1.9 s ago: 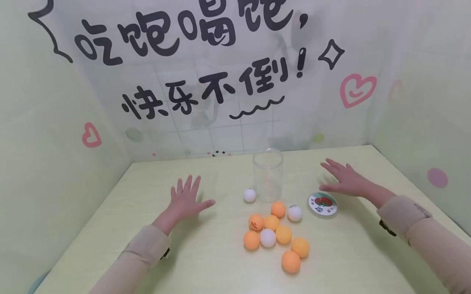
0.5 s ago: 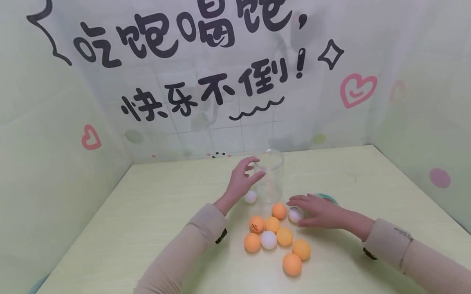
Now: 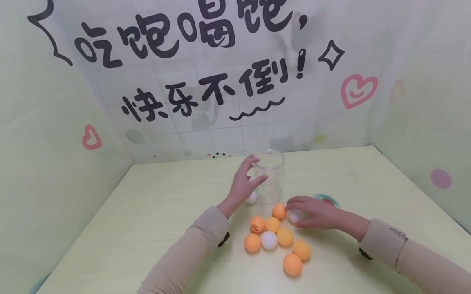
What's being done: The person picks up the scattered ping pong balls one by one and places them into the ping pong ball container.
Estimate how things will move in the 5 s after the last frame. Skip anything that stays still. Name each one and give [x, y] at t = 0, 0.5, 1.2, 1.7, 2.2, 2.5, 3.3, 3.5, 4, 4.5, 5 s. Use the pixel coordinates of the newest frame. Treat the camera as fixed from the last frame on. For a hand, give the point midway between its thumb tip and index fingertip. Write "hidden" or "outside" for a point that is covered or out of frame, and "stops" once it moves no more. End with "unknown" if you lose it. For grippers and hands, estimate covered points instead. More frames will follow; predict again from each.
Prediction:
white ping pong ball: [295, 216] [295, 218] [303, 197] [300, 174] [296, 156] [290, 147] [274, 155] [272, 156] [272, 193] stops
right hand: [284, 218] [287, 219] [294, 198] [293, 175] [288, 157] [282, 149] [266, 157] [265, 158] [265, 158] [272, 168] [270, 202]

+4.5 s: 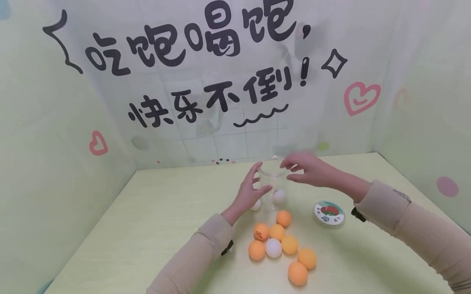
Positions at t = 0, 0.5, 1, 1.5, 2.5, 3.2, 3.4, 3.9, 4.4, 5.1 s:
orange ping pong ball: [283, 219] [283, 219] [284, 219] [287, 219] [298, 189] [298, 167] [296, 163] [292, 157] [284, 157] [276, 188]
right hand: [277, 174] [275, 209] [277, 221] [279, 219] [290, 191] [290, 169] [289, 166] [285, 158] [277, 159] [275, 164]

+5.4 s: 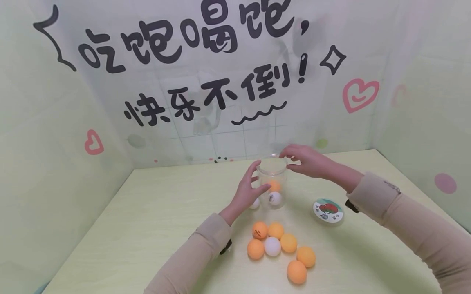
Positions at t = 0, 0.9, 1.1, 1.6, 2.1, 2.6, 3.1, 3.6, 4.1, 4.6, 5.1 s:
yellow-orange ping pong ball: [306, 257] [306, 257] [306, 257] [306, 257] [306, 257] [307, 256] [310, 246] [303, 207] [288, 165] [281, 159] [279, 160]
right hand: [277, 164] [282, 180] [281, 178] [279, 202] [294, 249] [298, 255] [300, 246] [294, 209] [280, 167] [272, 161] [270, 162]

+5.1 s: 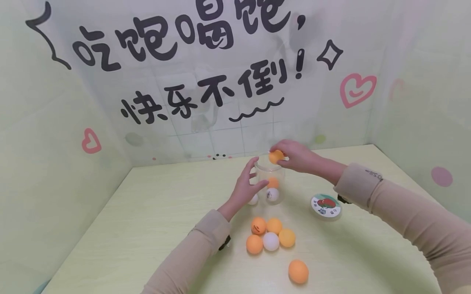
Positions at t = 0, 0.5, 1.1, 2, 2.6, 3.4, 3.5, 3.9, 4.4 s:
yellow-orange ping pong ball: [276, 156] [277, 183] stops
orange ping pong ball: [298, 272] [298, 272] [298, 272] [297, 272] [296, 269] [302, 227] [302, 220] [292, 195] [288, 168]
right hand: [268, 158] [270, 158] [278, 200] [290, 275] [289, 271] [295, 230] [295, 223] [284, 200] [280, 172]

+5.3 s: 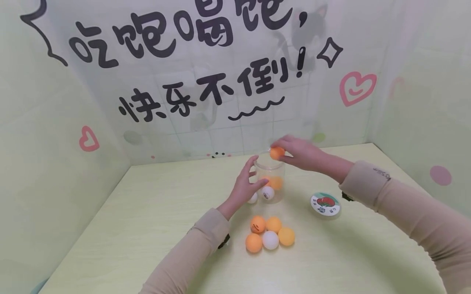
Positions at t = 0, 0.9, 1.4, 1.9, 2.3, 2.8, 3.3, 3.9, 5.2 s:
orange ping pong ball: [277, 152] [263, 179] stops
yellow-orange ping pong ball: [286, 237] [286, 237] [286, 237] [286, 237] [286, 238] [288, 239] [289, 235] [294, 212] [278, 152]
right hand: [268, 155] [271, 160] [275, 186] [276, 225] [277, 238] [279, 238] [280, 235] [286, 213] [269, 153]

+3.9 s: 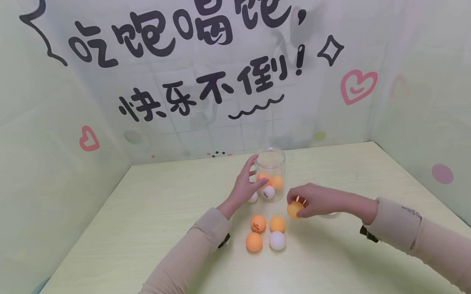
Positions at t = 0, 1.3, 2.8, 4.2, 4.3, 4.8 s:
yellow-orange ping pong ball: [295, 210] [278, 150] [275, 180] stops
white ping pong ball: [277, 241] [277, 241] [277, 241] [291, 238] stops
right hand: [287, 211] [270, 151] [276, 173] [283, 241] stops

